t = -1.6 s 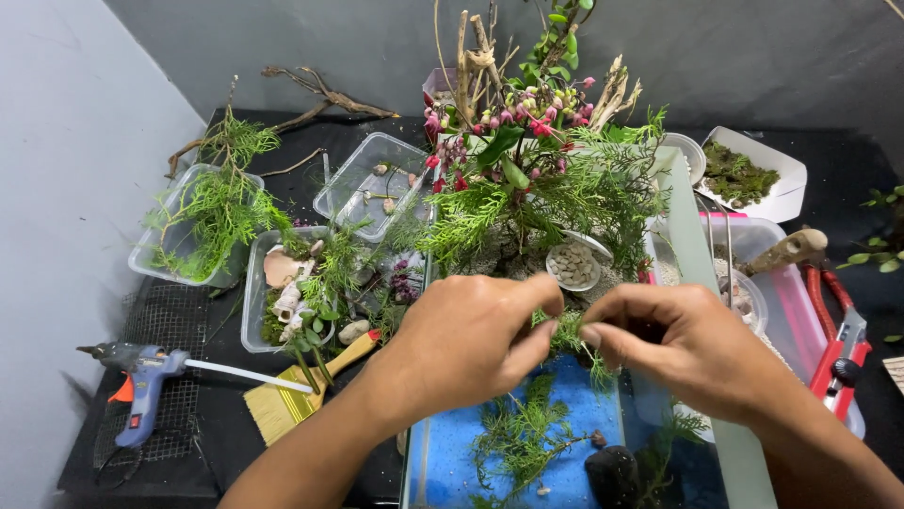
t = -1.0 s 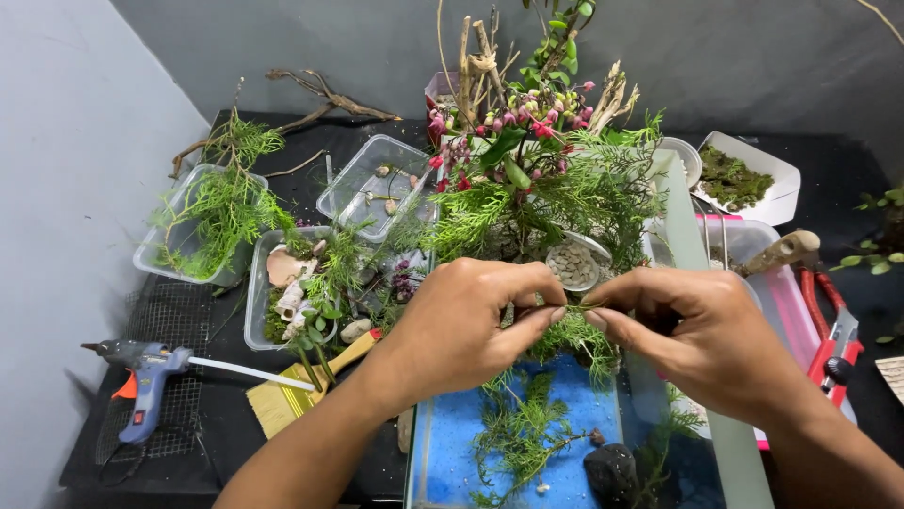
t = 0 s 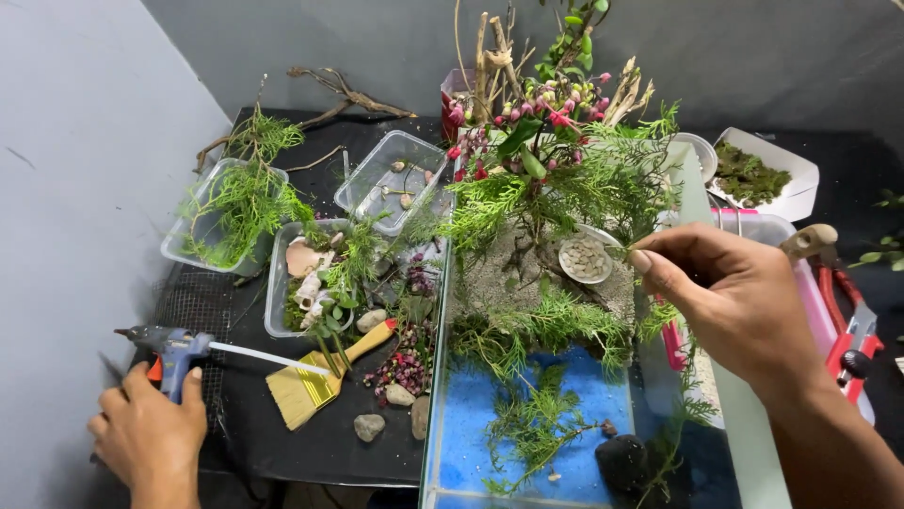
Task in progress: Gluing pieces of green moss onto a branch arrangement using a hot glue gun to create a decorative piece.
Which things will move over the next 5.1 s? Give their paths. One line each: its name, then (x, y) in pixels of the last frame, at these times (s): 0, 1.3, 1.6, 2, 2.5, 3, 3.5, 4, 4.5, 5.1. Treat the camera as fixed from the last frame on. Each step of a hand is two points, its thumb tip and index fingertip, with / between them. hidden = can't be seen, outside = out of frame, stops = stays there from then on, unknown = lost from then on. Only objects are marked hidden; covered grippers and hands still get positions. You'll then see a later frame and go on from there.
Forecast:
blue hot glue gun: (178, 351) (166, 352) (314, 325) (414, 297) (425, 298) stops
small green sprig: (624, 253) (602, 269) (565, 292) (558, 297) stops
left hand: (197, 375)/(142, 373) (210, 370)/(203, 374) (339, 370)/(354, 341) (419, 349)/(436, 326) (427, 348)/(444, 342) (427, 350)/(446, 346) (428, 350)/(422, 369) (431, 350)/(418, 377) (433, 351)/(434, 367) (431, 351)/(438, 360)
right hand: (637, 264)/(629, 257) (617, 285)/(611, 279) (586, 313)/(580, 298) (578, 314)/(575, 303) (575, 318)/(574, 308) stops

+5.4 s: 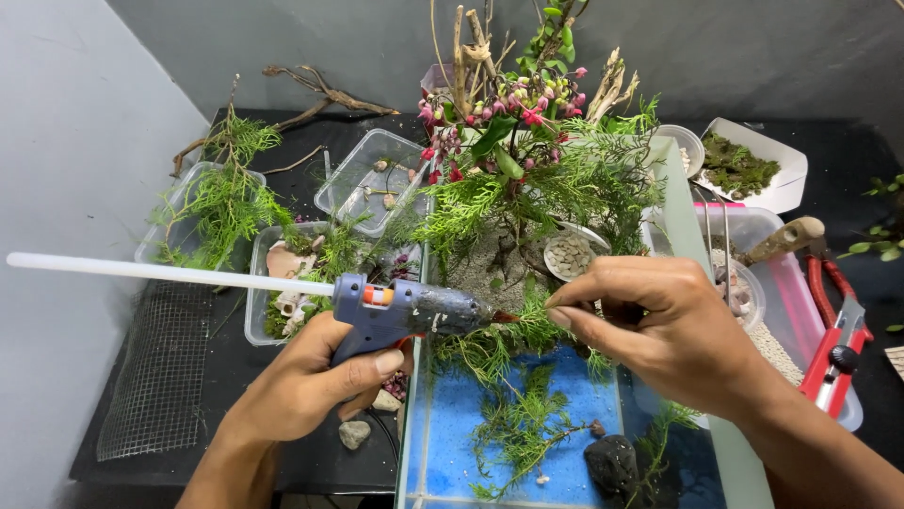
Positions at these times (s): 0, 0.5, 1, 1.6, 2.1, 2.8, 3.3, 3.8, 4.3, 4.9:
blue hot glue gun: (390, 308) (306, 285) (55, 340) (156, 364) (162, 363) stops
small green sprig: (531, 307) (594, 247) (611, 235) (588, 248) (573, 255) (545, 251) (572, 232) (579, 228) (548, 241) (528, 242)
left hand: (395, 361)/(410, 365) (322, 348)/(346, 317) (57, 399)/(15, 371) (170, 395)/(101, 367) (186, 394)/(105, 370) (554, 351)/(545, 291) (558, 323)/(560, 302) (554, 337)/(549, 301) (556, 301)/(565, 245) (509, 254)/(518, 245)
right hand: (553, 321)/(550, 317) (612, 263)/(610, 254) (626, 243)/(622, 238) (602, 256)/(604, 253) (583, 263)/(596, 283) (561, 267)/(562, 253) (588, 242)/(594, 241) (593, 233)/(599, 234) (558, 270)/(560, 243) (564, 311)/(560, 246)

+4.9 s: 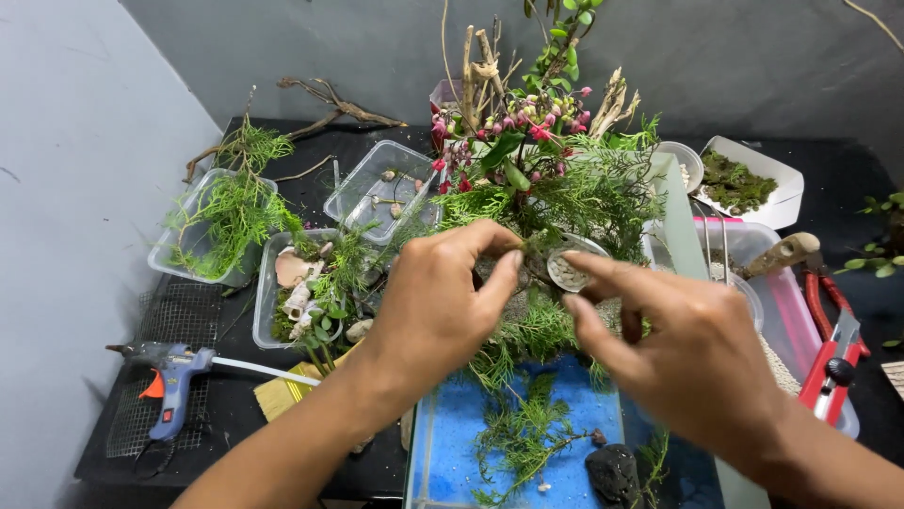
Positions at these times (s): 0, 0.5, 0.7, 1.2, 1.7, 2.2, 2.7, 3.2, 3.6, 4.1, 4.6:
small green sprig: (537, 247) (530, 229) (529, 225) hidden hidden hidden hidden hidden hidden hidden hidden
left hand: (519, 258)/(527, 250) (511, 239)/(507, 234) (510, 232)/(510, 230) (490, 231)/(499, 230) (488, 226)/(496, 227) (484, 230)/(491, 234) (481, 234)/(490, 233) (479, 224)/(495, 225) (495, 214)/(501, 219) (500, 207)/(508, 204) (499, 203)/(509, 195)
right hand: (570, 314)/(567, 251) (593, 246)/(591, 218) (589, 241)/(589, 216) (581, 240)/(582, 221) (565, 260)/(557, 233) (552, 266)/(525, 227) (554, 236)/(532, 193) (553, 239)/(536, 196) (550, 262)/(521, 221) (547, 267)/(523, 217) (545, 269)/(524, 215)

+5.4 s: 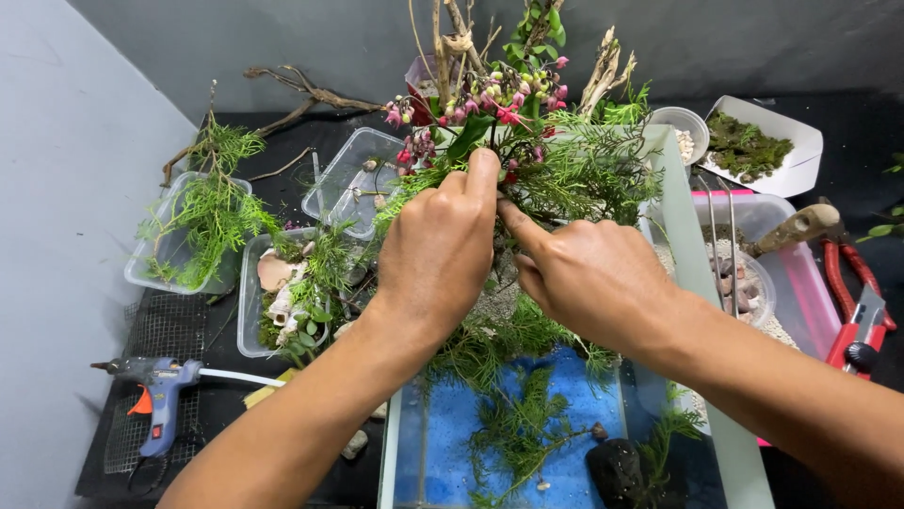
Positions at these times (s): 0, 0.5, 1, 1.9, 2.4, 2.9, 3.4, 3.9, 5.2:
left hand: (478, 191)/(481, 185) (480, 195)/(482, 188) (478, 198)/(483, 189) (482, 204)/(485, 193) (474, 204)/(484, 191) (472, 206)/(484, 185) (470, 210)/(485, 182) (480, 213)/(484, 183) (461, 215)/(483, 185)
right hand: (520, 261)/(506, 205) (517, 261)/(501, 203) (517, 260)/(505, 203) (519, 262)/(507, 202) (518, 260)/(506, 197) (526, 258)/(517, 202) (515, 260)/(512, 198) (507, 246)/(508, 218) (544, 301)/(535, 299)

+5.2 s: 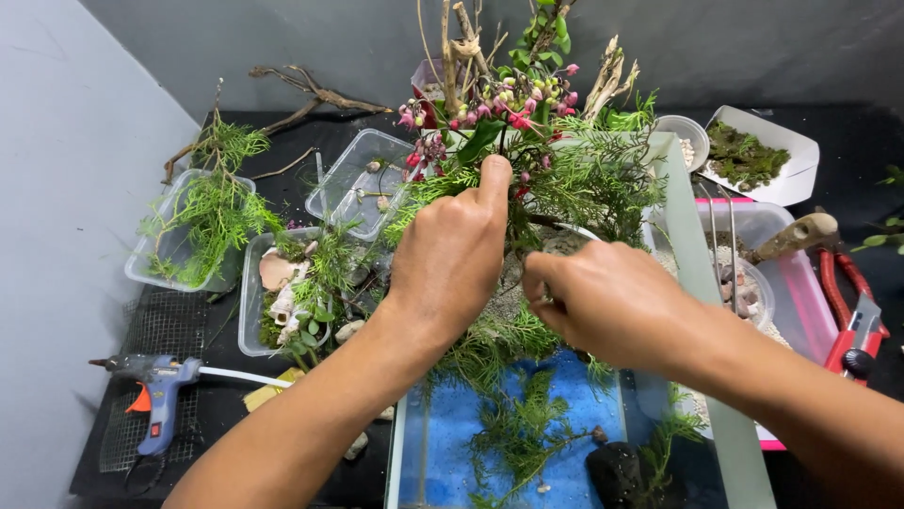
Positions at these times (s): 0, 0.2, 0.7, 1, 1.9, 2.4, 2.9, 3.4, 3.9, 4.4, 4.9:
left hand: (468, 219)/(491, 189) (470, 214)/(492, 188) (469, 209)/(492, 188) (474, 207)/(494, 179) (494, 217)/(500, 188) (551, 298)/(547, 246) (561, 301)/(543, 301) (442, 238)/(441, 280) (261, 110)/(282, 114) (268, 51)/(248, 35) (406, 213)/(405, 187)
right hand: (549, 306)/(539, 303) (576, 345)/(569, 358) outside outside/(628, 508) (564, 363)/(579, 361) (582, 303)/(574, 302) (577, 309)/(571, 302) (589, 288)/(566, 274) (591, 285)/(565, 276) (591, 281)/(567, 273) (602, 268)/(579, 235)

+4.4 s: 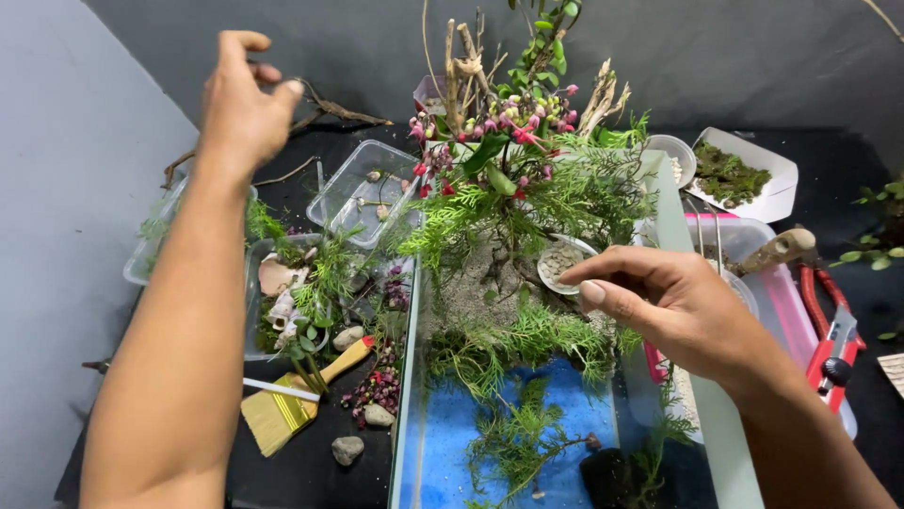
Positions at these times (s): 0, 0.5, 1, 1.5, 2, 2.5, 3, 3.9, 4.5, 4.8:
left hand: (281, 65)/(262, 50) (416, 222)/(416, 198) (429, 246)/(421, 197) (443, 277)/(443, 220) (405, 307)/(403, 261) (441, 347)/(449, 327) (425, 342)/(444, 320) (418, 342)/(445, 331) stops
right hand: (588, 291)/(564, 283) (599, 278)/(576, 247) (606, 269)/(586, 232) (602, 275)/(580, 238) (598, 276)/(577, 239) (567, 297)/(551, 277) (580, 299)/(508, 280) (550, 304)/(574, 294) (580, 255)/(593, 256) (586, 243)/(596, 237)

